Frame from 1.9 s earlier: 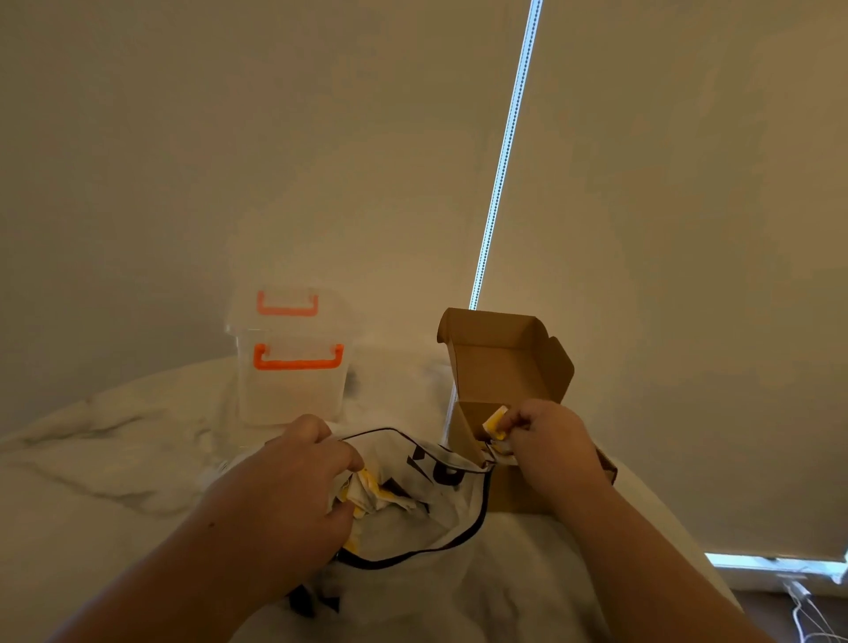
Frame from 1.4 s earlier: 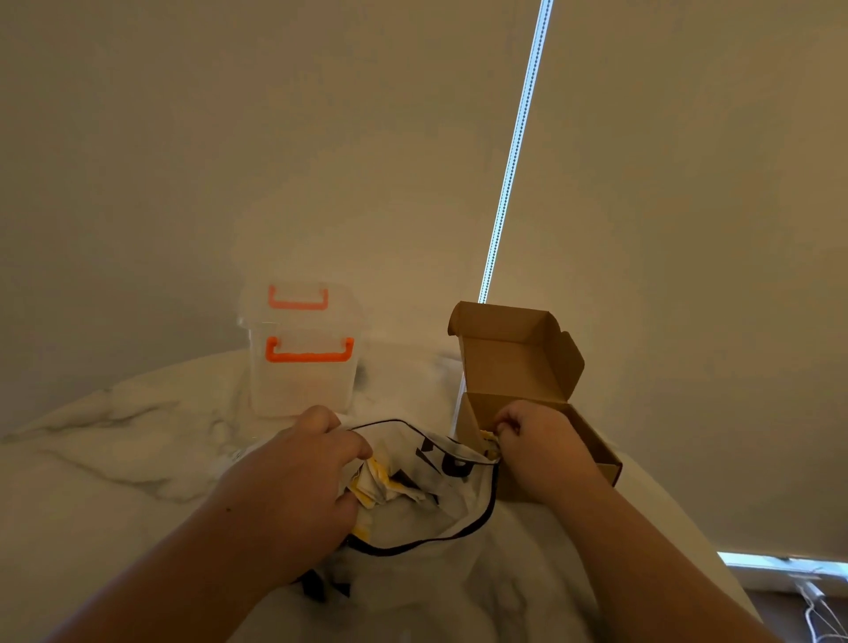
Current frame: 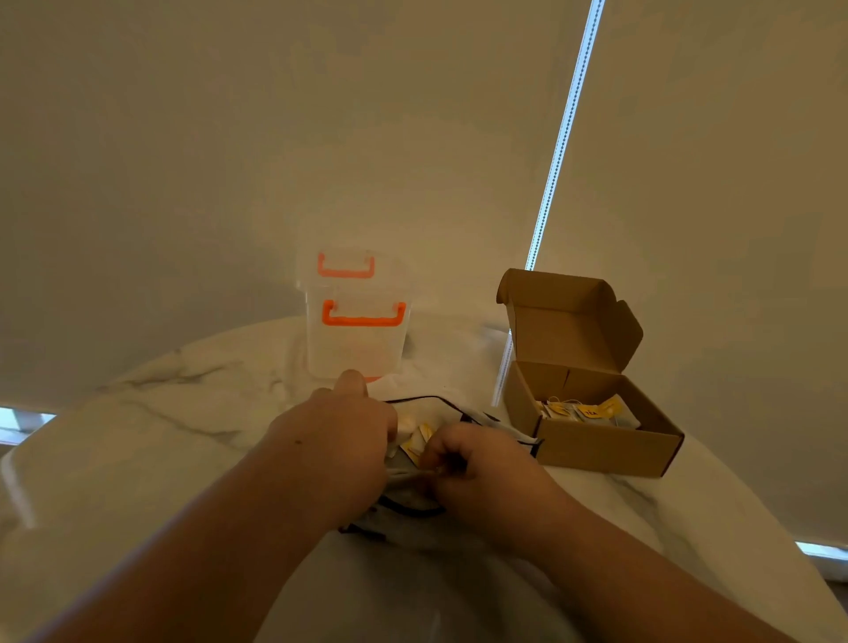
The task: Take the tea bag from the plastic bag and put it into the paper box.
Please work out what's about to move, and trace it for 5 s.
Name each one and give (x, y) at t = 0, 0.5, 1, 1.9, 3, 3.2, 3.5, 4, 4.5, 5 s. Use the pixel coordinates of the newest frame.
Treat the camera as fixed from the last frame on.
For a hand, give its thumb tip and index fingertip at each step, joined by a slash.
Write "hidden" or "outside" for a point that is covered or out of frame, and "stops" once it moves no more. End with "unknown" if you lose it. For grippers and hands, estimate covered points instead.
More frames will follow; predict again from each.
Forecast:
white plastic bag with black trim: (413, 467) (444, 472) (444, 475) (426, 463) (435, 454) (432, 447) (443, 451) (455, 456) (458, 452) (437, 433)
tea bag with yellow tag: (408, 479) (552, 382) (555, 403) hidden hidden hidden hidden hidden hidden hidden
tea bag with yellow tag: hidden hidden hidden hidden (440, 437) (441, 433) (465, 407) (565, 409) (578, 408) (578, 408)
left hand: (368, 456)/(393, 427) (368, 454)/(405, 435) (378, 453)/(414, 433) (388, 424)/(411, 387) (394, 424)/(423, 385) (397, 419)/(423, 371) (401, 414)/(424, 354) (397, 419)/(420, 361) (399, 408)/(420, 348) (401, 402)/(427, 343)
right hand: (426, 479)/(420, 475) (568, 373)/(554, 350) (568, 389)/(557, 379) (444, 449)/(419, 436) (457, 457)/(452, 433) (451, 428)/(449, 440) (472, 405)/(464, 416) (580, 394)/(574, 396) (590, 357)/(583, 361) (435, 419)/(418, 413)

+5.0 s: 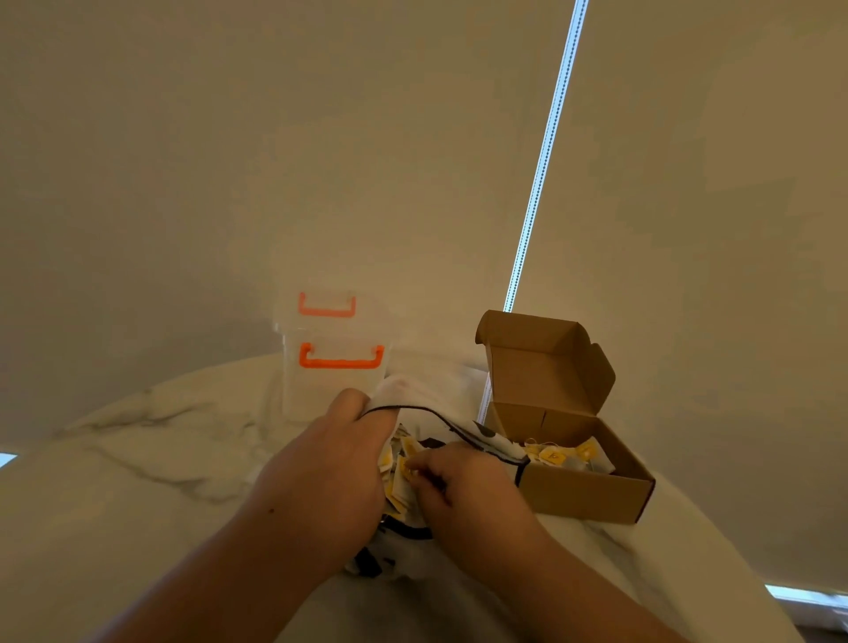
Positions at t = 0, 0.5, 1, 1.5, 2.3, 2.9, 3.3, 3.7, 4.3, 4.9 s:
white plastic bag with black trim: (411, 484) (408, 489) (411, 485) (429, 496) (431, 501) (401, 488) (404, 488) (411, 492) (423, 499) (420, 497)
tea bag with yellow tag: hidden hidden (398, 481) (536, 392) hidden hidden hidden hidden hidden hidden
tea bag with yellow tag: hidden hidden hidden (405, 489) (405, 489) (400, 494) (409, 486) (445, 467) (536, 453) hidden
left hand: (375, 451)/(403, 390) (383, 464)/(408, 409) (379, 457)/(405, 386) (368, 448)/(394, 381) (370, 450)/(394, 384) (373, 463)/(402, 409) (373, 462)/(399, 415) (365, 455)/(393, 409) (372, 458)/(398, 384) (372, 451)/(395, 379)
right hand: (409, 468)/(393, 461) (398, 489)/(397, 455) (404, 479)/(392, 472) (547, 395)/(537, 387) (550, 410)/(546, 432) (411, 502)/(406, 477) (419, 483)/(414, 488) (463, 461)/(448, 442) (557, 436)/(550, 420) (487, 436)/(476, 441)

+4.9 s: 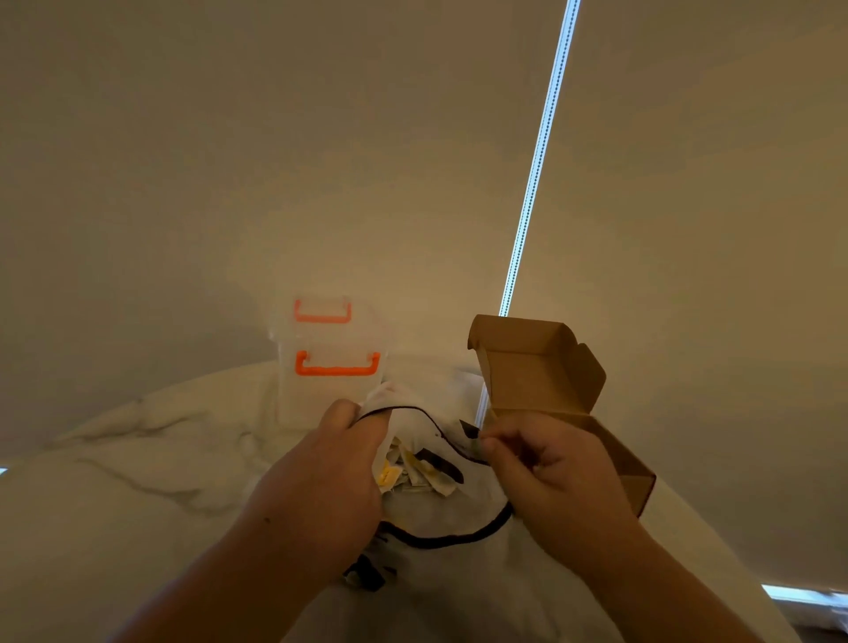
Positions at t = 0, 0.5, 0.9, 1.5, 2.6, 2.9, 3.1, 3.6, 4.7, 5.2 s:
white plastic bag with black trim: (417, 504) (409, 488) (413, 492) (420, 494) (447, 487) (444, 488) (443, 490) (413, 492) (411, 490) (420, 494)
tea bag with yellow tag: hidden hidden hidden hidden (551, 421) (554, 455) (557, 458) (557, 458) (557, 458) hidden
tangled tea bags with yellow tags: hidden hidden hidden hidden hidden hidden hidden hidden (421, 481) (441, 479)
left hand: (369, 458)/(392, 385) (366, 465)/(397, 405) (376, 473)/(413, 416) (380, 479)/(414, 413) (371, 451)/(397, 368) (369, 456)/(397, 373) (380, 449)/(399, 372) (369, 474)/(401, 424) (376, 457)/(409, 383) (370, 453)/(402, 383)
right hand: (483, 441)/(473, 446) (427, 479)/(418, 463) (445, 489)/(443, 444) (454, 488)/(452, 474) (552, 418)/(548, 425) (558, 418)/(549, 427) (587, 397)/(572, 397) (417, 465)/(407, 449) (426, 475)/(402, 450) (451, 468)/(443, 455)

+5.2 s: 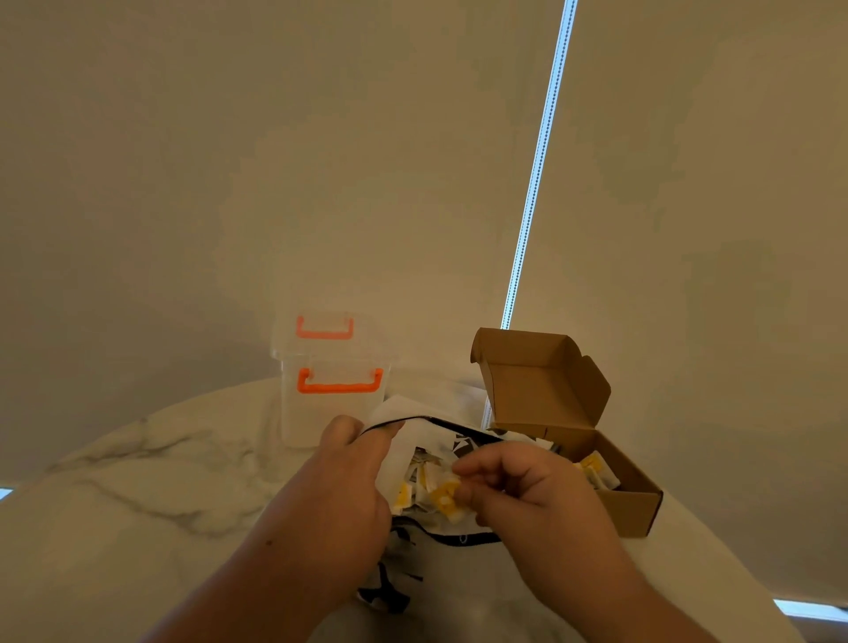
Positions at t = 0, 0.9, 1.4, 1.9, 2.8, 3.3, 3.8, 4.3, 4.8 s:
white plastic bag with black trim: (424, 514) (453, 520) (455, 522) (453, 517) (433, 475) (449, 476) (459, 501) (439, 509) (436, 508)
tangled tea bags with yellow tags: (445, 499) (593, 394) (575, 419) (565, 474) hidden hidden hidden hidden hidden
tea bag with yellow tag: hidden hidden hidden hidden hidden hidden (467, 486) (475, 484) (590, 443)
left hand: (373, 473)/(405, 401) (381, 475)/(410, 398) (385, 478)/(412, 400) (383, 466)/(405, 386) (490, 504)/(487, 466) (457, 487)/(445, 469) (482, 486)/(459, 479) (489, 510)/(474, 506) (456, 493)/(463, 438)
right hand: (455, 487)/(447, 474) (627, 388)/(625, 382) (595, 418)/(591, 410) (560, 424)/(552, 423) (514, 455)/(486, 439) (530, 465)/(503, 453) (494, 452)/(515, 499) (480, 467)/(496, 511) (607, 421)/(599, 444)

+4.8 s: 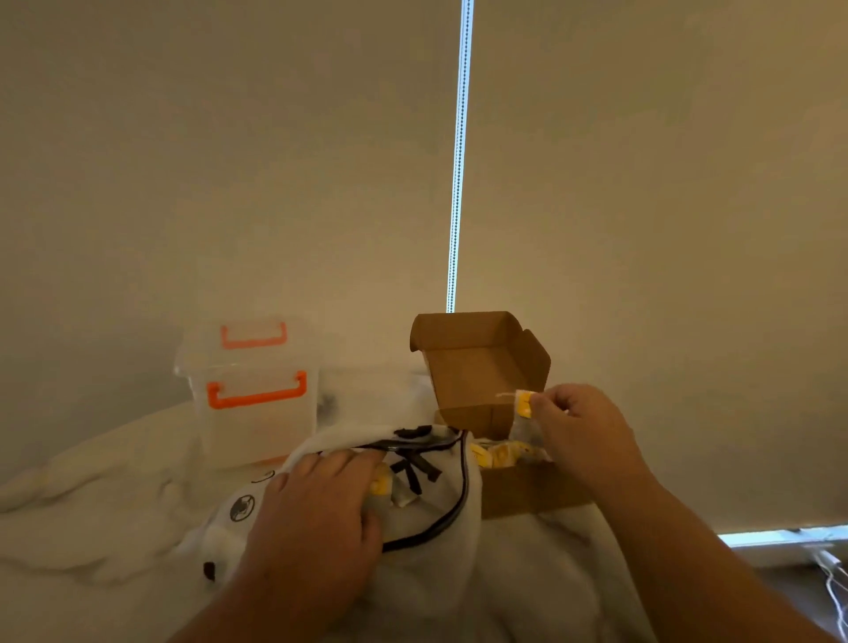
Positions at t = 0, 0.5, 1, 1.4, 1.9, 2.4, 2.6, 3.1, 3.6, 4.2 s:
white plastic bag with black trim: (364, 510) (365, 514) (350, 521) (345, 528) (342, 517) (359, 511) (360, 510) (361, 510) (345, 514) (348, 521)
tea bag with yellow tag: (526, 416) (492, 458) hidden hidden hidden hidden hidden hidden hidden hidden
tea bag with yellow tag: (380, 483) (376, 487) (372, 488) (375, 496) (384, 490) (468, 397) (515, 408) (507, 449) (514, 450) (514, 450)
left hand: (383, 491)/(390, 432) (377, 485)/(384, 452) (369, 484)/(369, 468) (373, 486)/(372, 476) (382, 488)/(385, 479) (357, 489)/(390, 443) (364, 488)/(389, 449) (370, 488)/(387, 442) (379, 510)/(390, 463) (390, 539)/(382, 527)
right hand: (539, 392)/(534, 416) (479, 400)/(471, 402) (407, 476)/(394, 464) (396, 498)/(384, 486) (385, 488)/(384, 458) (492, 384)/(483, 387) (532, 388)/(524, 384) (511, 429)/(505, 413) (395, 480)/(371, 481) (410, 542)/(419, 539)

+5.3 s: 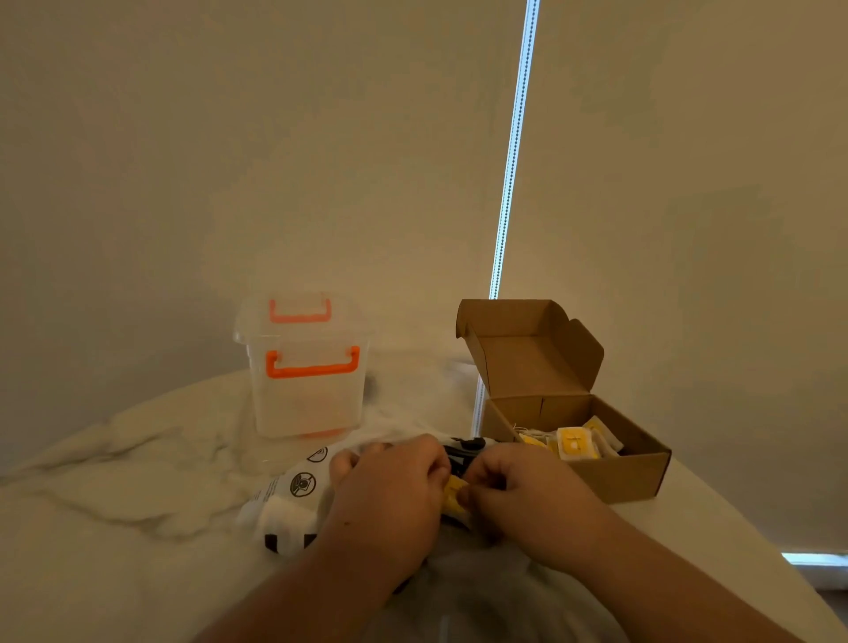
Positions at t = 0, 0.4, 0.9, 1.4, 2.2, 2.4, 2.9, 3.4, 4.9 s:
white plastic bag with black trim: (398, 504) (413, 494) (417, 484) (397, 465) (418, 476) (416, 478) (423, 474) (412, 476) (400, 467)
tea bag with yellow tag: (456, 499) (577, 389) (574, 443) (574, 443) (574, 443) (574, 443) (574, 443) (574, 443) hidden
tea bag with yellow tag: hidden hidden hidden hidden hidden hidden (471, 478) (452, 481) (568, 448)
bunch of tea bags: hidden hidden hidden hidden hidden hidden (448, 453) (429, 457) (418, 457)
left hand: (443, 447)/(447, 456) (446, 486)/(444, 424) (439, 487)/(428, 392) (442, 470)/(412, 378) (460, 477)/(453, 454) (450, 468)/(446, 452) (460, 452)/(461, 465) (427, 468)/(444, 428) (415, 460)/(427, 416)
right hand: (460, 488)/(457, 494) (600, 370)/(599, 362) (580, 387)/(570, 370) (424, 489)/(403, 492) (480, 539)/(481, 500) (486, 537)/(487, 503) (472, 467)/(467, 437) (453, 472)/(454, 482) (436, 473)/(411, 469)

